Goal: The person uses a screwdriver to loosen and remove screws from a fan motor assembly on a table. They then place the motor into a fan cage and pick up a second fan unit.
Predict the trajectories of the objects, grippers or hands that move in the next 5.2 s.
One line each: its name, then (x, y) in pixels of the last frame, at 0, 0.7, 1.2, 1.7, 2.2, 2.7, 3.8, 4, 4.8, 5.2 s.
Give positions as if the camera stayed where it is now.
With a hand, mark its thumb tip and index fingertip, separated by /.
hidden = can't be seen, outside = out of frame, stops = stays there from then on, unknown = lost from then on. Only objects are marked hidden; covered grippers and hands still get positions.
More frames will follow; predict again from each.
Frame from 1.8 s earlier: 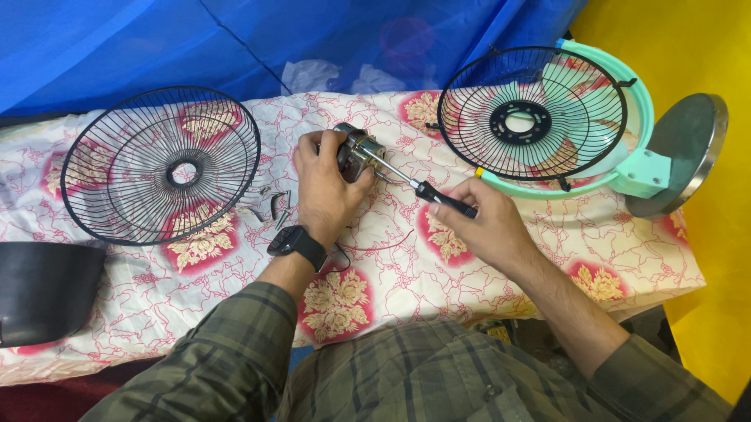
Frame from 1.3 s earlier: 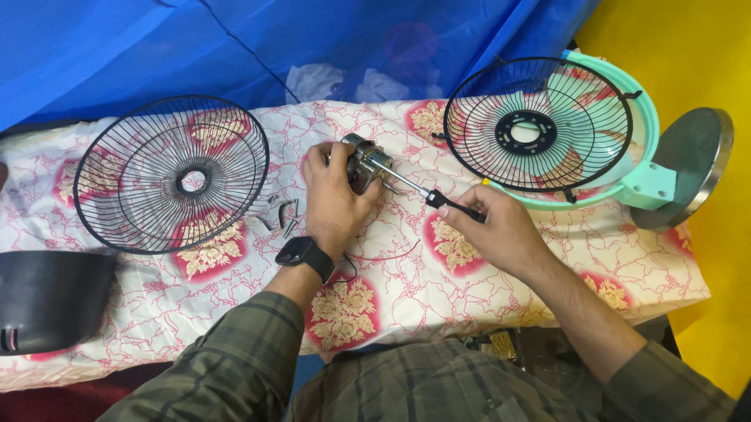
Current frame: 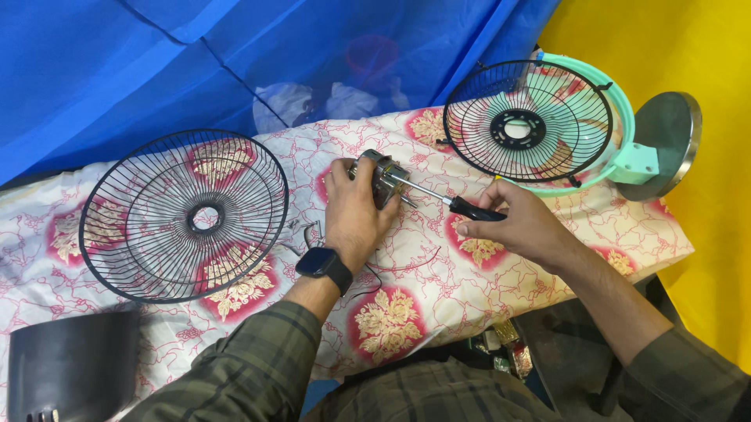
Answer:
right hand: (461, 224)/(479, 213) (460, 230)/(468, 216) (463, 210)/(469, 223) (467, 206)/(468, 221) (474, 215)/(461, 220) (483, 217)/(472, 226) (486, 225)/(497, 204) (498, 199)/(486, 214) (508, 195)/(493, 207) (505, 194)/(493, 203)

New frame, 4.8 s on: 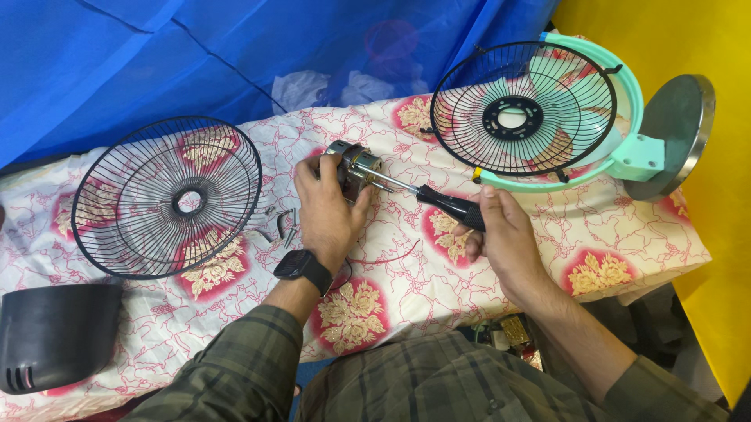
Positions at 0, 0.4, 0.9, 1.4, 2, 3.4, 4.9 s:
black-handled screwdriver: (424, 193) (425, 190) (424, 187) (418, 192) (409, 199) (428, 204) (415, 222)
left hand: (369, 191)/(337, 157) (370, 191)/(337, 156) (369, 190)/(335, 155) (365, 190)/(330, 152) (360, 189)/(325, 154) (371, 193)/(325, 141) (376, 190)/(329, 174)
right hand: (485, 193)/(472, 205) (483, 193)/(472, 201) (483, 194)/(477, 201) (452, 208)/(456, 217) (441, 209)/(435, 238) (429, 232)/(439, 220) (423, 244)/(428, 230)

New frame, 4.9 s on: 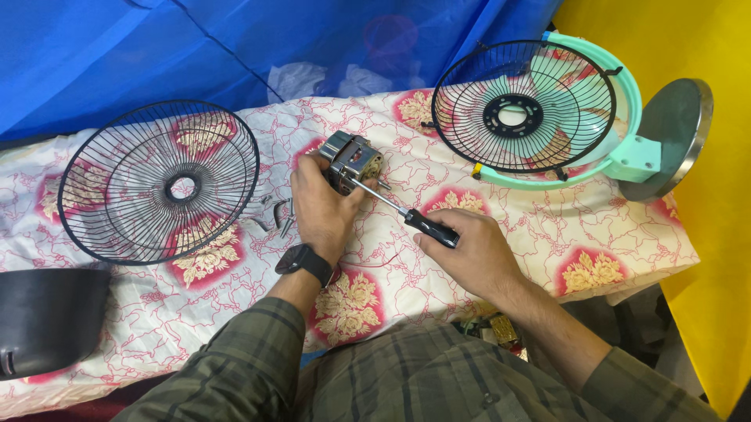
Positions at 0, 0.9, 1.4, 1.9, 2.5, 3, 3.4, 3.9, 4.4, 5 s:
right hand: (418, 239)/(423, 226) (416, 245)/(422, 227) (418, 244)/(423, 226) (414, 239)/(421, 231) (412, 249)/(427, 231) (415, 236)/(430, 231) (421, 221)/(431, 244) (418, 236)/(432, 232) (411, 239)/(428, 238) (413, 221)/(424, 239)

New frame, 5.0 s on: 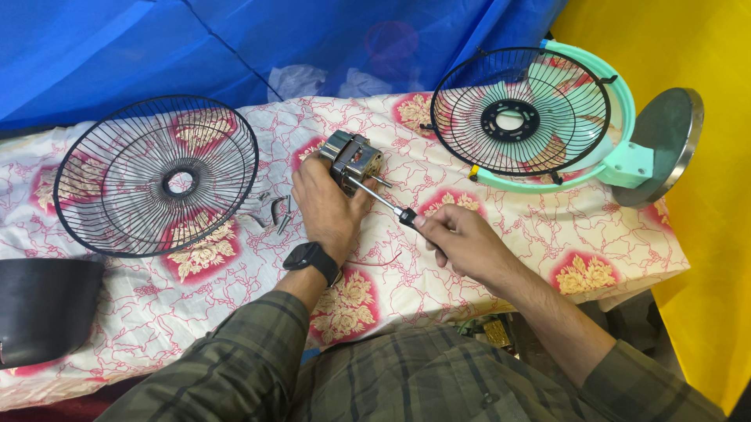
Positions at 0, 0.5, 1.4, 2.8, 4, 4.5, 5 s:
right hand: (416, 221)/(427, 239) (415, 225)/(426, 239) (417, 243)/(436, 229) (408, 244)/(426, 237) (420, 221)/(429, 232) (425, 217)/(424, 243) (423, 213)/(424, 240)

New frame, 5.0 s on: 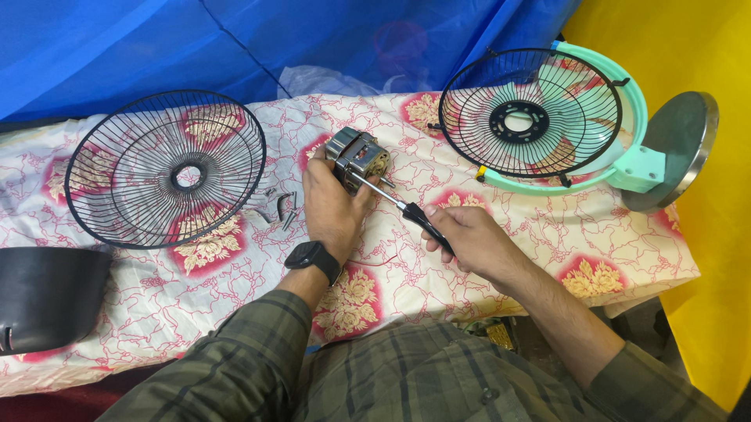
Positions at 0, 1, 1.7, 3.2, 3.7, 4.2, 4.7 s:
left hand: (374, 181)/(324, 149) (376, 179)/(327, 151) (378, 179)/(328, 148) (380, 182)/(328, 153) (378, 178)/(335, 161) stops
right hand: (427, 212)/(428, 239) (422, 220)/(429, 238) (424, 222)/(432, 238) (427, 232)/(441, 229) (423, 237)/(436, 225) (433, 216)/(426, 240) (425, 229)/(441, 217)

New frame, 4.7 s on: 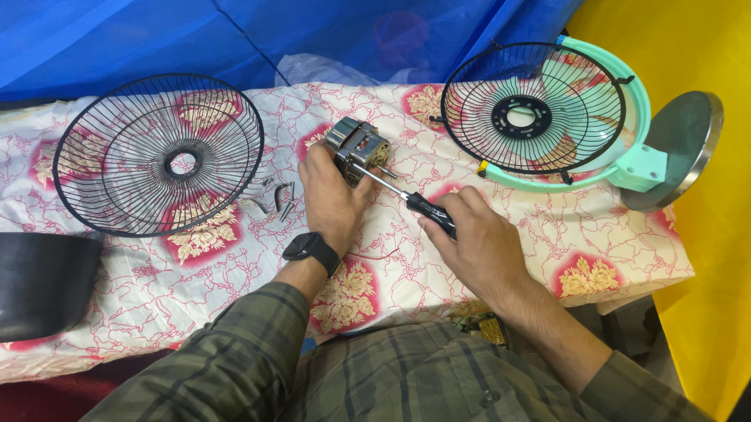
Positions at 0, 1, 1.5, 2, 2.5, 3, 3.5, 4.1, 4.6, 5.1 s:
right hand: (426, 225)/(442, 213) (429, 214)/(423, 234) (430, 226)/(442, 215) (431, 222)/(432, 237) (436, 211)/(422, 231) (438, 231)/(452, 217) (439, 237)/(448, 231) (446, 204)/(443, 228) (444, 213)/(444, 238) (474, 196)/(467, 211)

